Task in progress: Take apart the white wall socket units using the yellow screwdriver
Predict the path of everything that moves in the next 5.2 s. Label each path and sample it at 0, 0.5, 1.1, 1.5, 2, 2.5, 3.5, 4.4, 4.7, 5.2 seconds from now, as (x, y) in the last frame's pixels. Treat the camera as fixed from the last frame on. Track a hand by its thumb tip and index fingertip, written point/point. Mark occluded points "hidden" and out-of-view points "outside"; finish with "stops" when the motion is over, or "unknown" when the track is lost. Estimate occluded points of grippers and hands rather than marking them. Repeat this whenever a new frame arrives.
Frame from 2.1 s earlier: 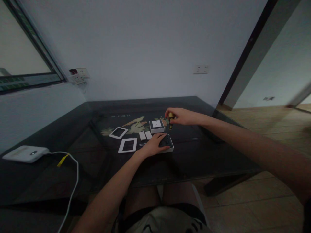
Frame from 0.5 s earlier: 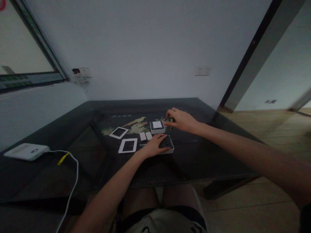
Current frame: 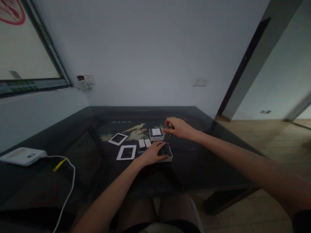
yellow and black screwdriver: (171, 131) (170, 130) (170, 131) (170, 131) (170, 130) (169, 129) (157, 128) (149, 131) (155, 131) (161, 133)
left hand: (168, 156)/(166, 143) (168, 157)/(166, 143) (168, 157)/(166, 143) (168, 157)/(167, 143) (168, 156)/(167, 143) (167, 157)/(167, 143) (158, 125)/(157, 119) (149, 126)/(147, 121) (155, 127)/(156, 119) (163, 130)/(167, 126)
right hand: (164, 131)/(166, 127) (164, 130)/(166, 128) (166, 128)/(165, 128) (165, 129)/(165, 128) (165, 129)/(164, 128) (165, 131)/(164, 123) (164, 146)/(161, 136) (162, 162)/(158, 143) stops

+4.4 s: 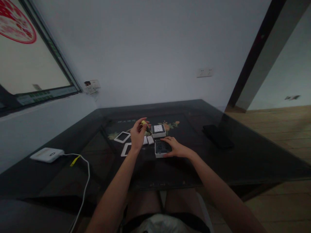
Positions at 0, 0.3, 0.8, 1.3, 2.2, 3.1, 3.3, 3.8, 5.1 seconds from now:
yellow and black screwdriver: (147, 129) (153, 128) (159, 130) (157, 127) (155, 130) stops
left hand: (147, 124)/(146, 119) (152, 124)/(154, 116) (160, 127)/(165, 122) (159, 124)/(162, 120) (157, 131)/(158, 130) (156, 127)/(155, 126) (157, 127)/(158, 124) (156, 129)/(159, 126) (161, 127)/(157, 123)

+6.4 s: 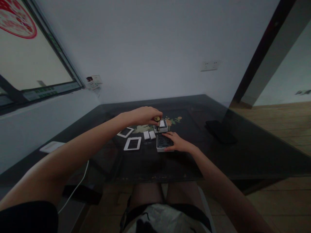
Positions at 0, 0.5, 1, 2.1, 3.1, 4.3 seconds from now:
yellow and black screwdriver: (158, 124) (157, 124) (157, 124) (155, 125) (155, 125) (135, 127)
left hand: (159, 125)/(159, 123) (158, 125)/(157, 123) (158, 126)/(157, 122) (153, 126)/(158, 123) (155, 126)/(159, 122) (137, 128)/(136, 126)
right hand: (164, 151)/(162, 135) (164, 151)/(161, 135) (164, 151)/(162, 134) (164, 151)/(161, 135) (164, 151)/(160, 136) (165, 145)/(161, 136)

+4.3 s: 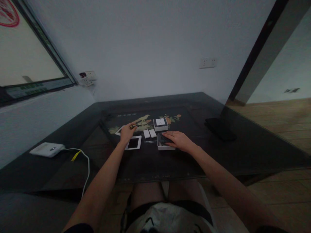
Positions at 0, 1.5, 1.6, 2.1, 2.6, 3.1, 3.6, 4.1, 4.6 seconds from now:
dark gray switch module: (165, 139) (167, 135) (167, 133) (167, 136) (167, 137) (166, 138) (165, 135) (166, 133) (161, 133)
left hand: (137, 127)/(135, 125) (168, 150)/(163, 127) (168, 152)/(162, 127) (162, 137)/(162, 133) (162, 137)/(162, 131) (159, 134)/(159, 133) (145, 129)/(145, 128) (142, 130)/(143, 128) (161, 136)/(159, 130)
right hand: (166, 144)/(163, 135) (170, 133)/(167, 131) (172, 131)/(169, 132) (170, 131)/(171, 137) (169, 134)/(165, 135) (167, 137)/(164, 136) (169, 134)/(166, 134) (172, 128)/(172, 134) (168, 132)/(167, 129)

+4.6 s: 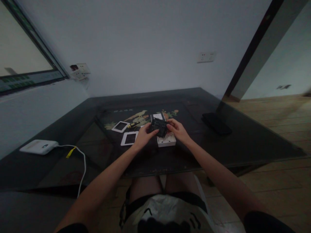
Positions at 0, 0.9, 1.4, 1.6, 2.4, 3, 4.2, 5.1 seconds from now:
dark gray switch module: (159, 127) (159, 127) (138, 112) (119, 111) (141, 121) (142, 123) (154, 115) (159, 120)
white rocker switch cover: (150, 130) (150, 130) (150, 130) (150, 130) (150, 130) (150, 130) (171, 114) (167, 117)
left hand: (159, 130)/(157, 125) (158, 131)/(155, 124) (136, 116)/(133, 113) (117, 113)/(116, 114) (141, 124)/(139, 118) (139, 121)/(137, 118) (155, 119)/(153, 114) (165, 129)/(158, 116)
right hand: (165, 126)/(165, 123) (164, 132)/(166, 130) (152, 122)/(153, 123) (137, 127)/(135, 127) (146, 115)/(142, 113) (147, 118)/(145, 113) (171, 117)/(169, 111) (169, 125)/(167, 112)

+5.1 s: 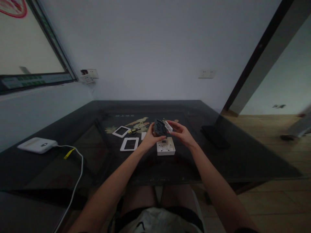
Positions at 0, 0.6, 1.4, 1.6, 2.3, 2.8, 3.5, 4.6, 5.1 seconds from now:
dark gray switch module: (160, 128) (161, 129) (158, 128) (157, 127) (156, 129) (157, 129) (163, 131) (168, 128) (167, 130)
white rocker switch cover: (168, 126) (166, 128) (162, 127) (161, 127) (161, 128) (160, 128) (168, 131) (171, 129) (169, 130)
white rocker switch cover: (144, 136) (144, 136) (144, 136) (144, 136) (144, 136) (144, 136) (144, 136) (146, 135) (158, 132)
left hand: (166, 137)/(159, 124) (168, 139)/(160, 123) (166, 137)/(156, 123) (165, 135)/(154, 123) (165, 135)/(153, 125) (164, 135)/(153, 124) (168, 142)/(160, 123) (147, 136)/(147, 130) (159, 133)/(158, 127)
right hand: (170, 134)/(169, 122) (168, 137)/(166, 124) (166, 135)/(162, 127) (164, 138)/(161, 126) (164, 136)/(159, 126) (164, 136)/(158, 125) (167, 129)/(165, 126) (170, 127)/(170, 126) (168, 129)/(171, 125)

